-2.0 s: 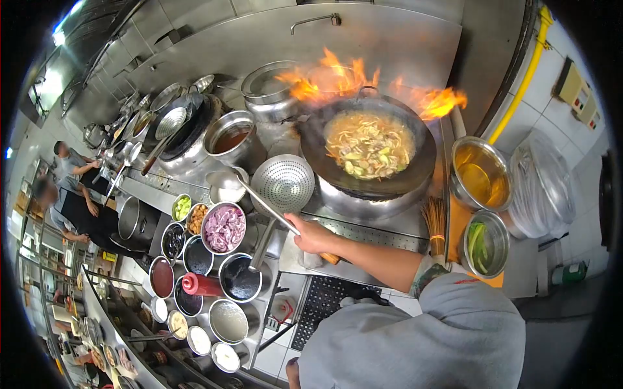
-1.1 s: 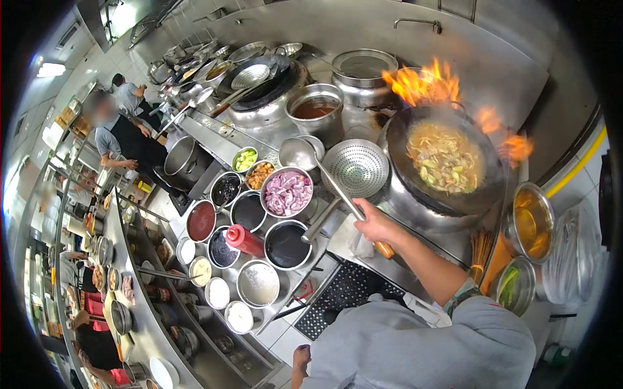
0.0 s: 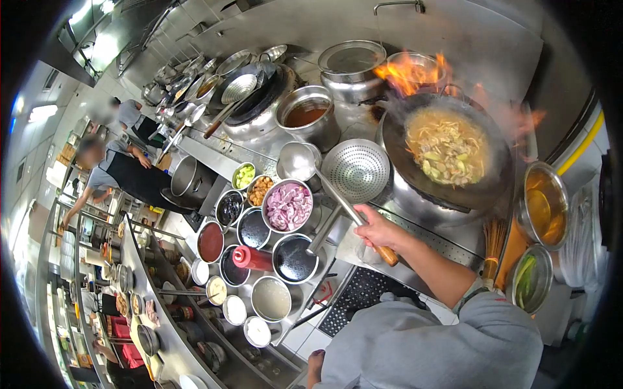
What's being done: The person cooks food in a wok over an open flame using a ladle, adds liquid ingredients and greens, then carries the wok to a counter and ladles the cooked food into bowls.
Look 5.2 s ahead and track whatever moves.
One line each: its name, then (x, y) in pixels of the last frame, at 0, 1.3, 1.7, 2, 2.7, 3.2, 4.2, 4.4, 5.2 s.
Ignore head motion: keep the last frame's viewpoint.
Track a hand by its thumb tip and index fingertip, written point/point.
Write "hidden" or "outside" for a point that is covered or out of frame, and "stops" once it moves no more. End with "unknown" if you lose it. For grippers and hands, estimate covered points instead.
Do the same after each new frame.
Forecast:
long steel ladle with wooden handle: (336, 193) (388, 180) (485, 184) (496, 190) (503, 201) (503, 196) (479, 185) (500, 184) (478, 180)
left hand: (324, 350)/(323, 349) (326, 344)/(328, 343) (345, 322)/(343, 317) (461, 229)/(457, 214) (470, 219)/(460, 218) (469, 217)/(459, 216) (452, 261)/(458, 235) (431, 259)/(434, 238) (426, 251)/(428, 234)
right hand: (353, 232)/(351, 211) (425, 216)/(412, 200) (490, 227)/(492, 205) (513, 238)/(511, 215) (514, 245)/(514, 219) (506, 236)/(508, 213) (508, 248)/(504, 217) (520, 238)/(514, 210) (501, 234)/(499, 204)

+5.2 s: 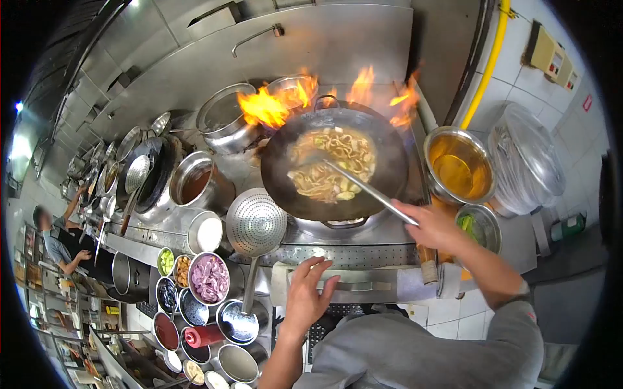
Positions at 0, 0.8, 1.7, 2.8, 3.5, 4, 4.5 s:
long steel ladle with wooden handle: (365, 188) (398, 177) (235, 258) (230, 253) (334, 207) (398, 191) (391, 186)
left hand: (334, 279)/(328, 264) (337, 267)/(332, 253) (277, 334)/(270, 327) (268, 344)/(262, 338) (300, 303)/(293, 290) (366, 232)/(359, 234) (362, 237)/(353, 237)
right hand: (412, 226)/(397, 200) (434, 222)/(424, 196) (274, 280)/(262, 260) (265, 279)/(259, 265) (372, 254)/(364, 232) (432, 229)/(423, 207) (413, 226)/(409, 203)

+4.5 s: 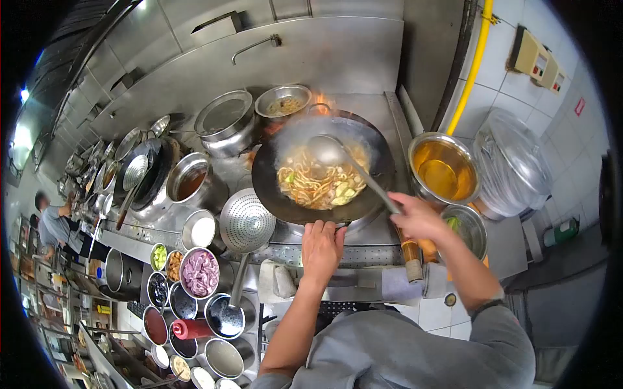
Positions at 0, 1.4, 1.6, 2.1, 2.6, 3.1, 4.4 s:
long steel ladle with wooden handle: (372, 184) (377, 186) (355, 181) (357, 183) (380, 180) (385, 179) (220, 248)
left hand: (344, 230)/(336, 231) (327, 228)/(317, 214) (251, 270)/(239, 258) (247, 288)/(237, 273) (265, 286)/(245, 271) (286, 303)/(272, 290) (248, 334)/(237, 327)
right hand: (393, 221)/(390, 200) (402, 218)/(397, 199) (378, 219)/(375, 199) (393, 221)/(389, 202) (402, 215)/(398, 197) (402, 221)/(402, 197) (250, 269)/(245, 255)

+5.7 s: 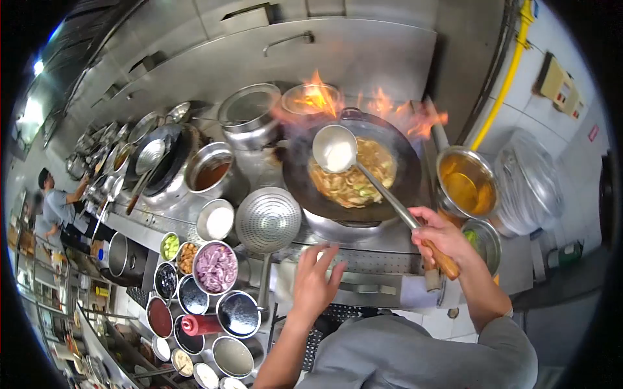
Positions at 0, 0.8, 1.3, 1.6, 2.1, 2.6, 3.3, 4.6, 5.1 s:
long steel ladle with wooden handle: (383, 191) (400, 204) (412, 201) (394, 198) (408, 198) (404, 189) (413, 194) (396, 188) (397, 200)
left hand: (343, 267)/(336, 248) (379, 230)/(372, 231) (380, 230)/(372, 232) (379, 228)/(372, 229) (378, 228)/(371, 229) (380, 226)/(372, 227) (378, 226)/(371, 226) (378, 238)/(372, 238) (377, 231)/(370, 232)
right hand: (415, 233)/(407, 217) (428, 246)/(424, 224) (430, 238)/(427, 217) (419, 238)/(416, 217) (427, 236)/(424, 216) (417, 229)/(417, 207) (429, 232)/(425, 212) (421, 232)/(417, 211) (429, 241)/(424, 218)

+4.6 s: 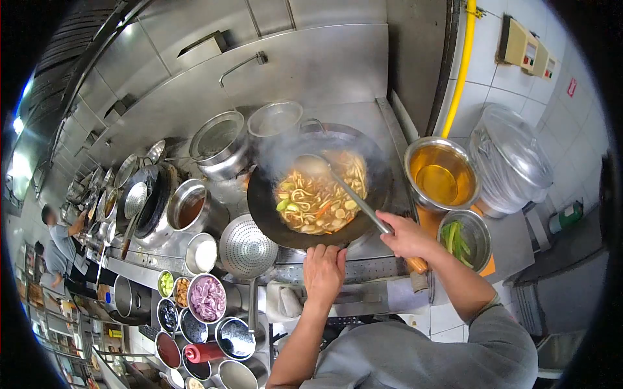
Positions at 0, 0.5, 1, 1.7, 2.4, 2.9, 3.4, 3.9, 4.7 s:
long steel ladle with wooden handle: (356, 199) (360, 211) (381, 206) (368, 181) (355, 201) (349, 192) (309, 188) (225, 264) (310, 212)
left hand: (344, 252)/(338, 253) (341, 247)/(335, 248) (343, 246)/(336, 246) (331, 286)/(319, 267) (300, 318)/(294, 309) (296, 324)/(290, 317) (282, 338)/(275, 333) (270, 349)/(264, 344) (296, 299)/(290, 288)
right hand: (389, 239)/(383, 217) (398, 247)/(392, 223) (413, 241)/(405, 220) (383, 215)/(382, 195) (381, 233)/(378, 213) (381, 221)/(374, 198) (347, 233)/(340, 208) (257, 285)/(252, 270) (350, 249)/(341, 232)

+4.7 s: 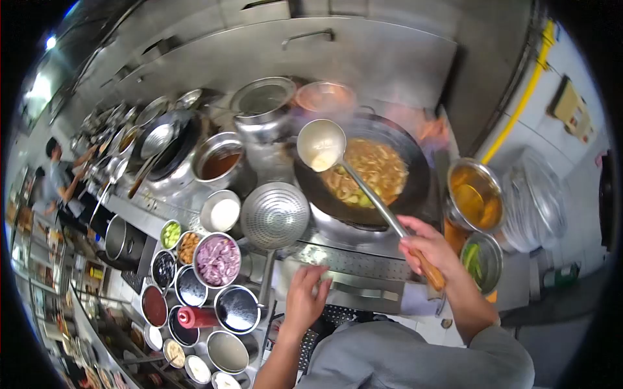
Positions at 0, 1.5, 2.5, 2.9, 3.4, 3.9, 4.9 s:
long steel ladle with wooden handle: (370, 194) (424, 205) (405, 209) (400, 203) (415, 207) (425, 216) (486, 322)
left hand: (330, 281)/(326, 269) (387, 239)/(379, 237) (386, 241)/(378, 239) (386, 241)/(377, 239) (387, 235)/(378, 233) stops
right hand: (403, 241)/(393, 222) (433, 239)/(431, 215) (434, 253)/(429, 231) (430, 249)/(426, 227) (438, 249)/(436, 224) (431, 277)/(435, 252) (470, 363)/(479, 347)

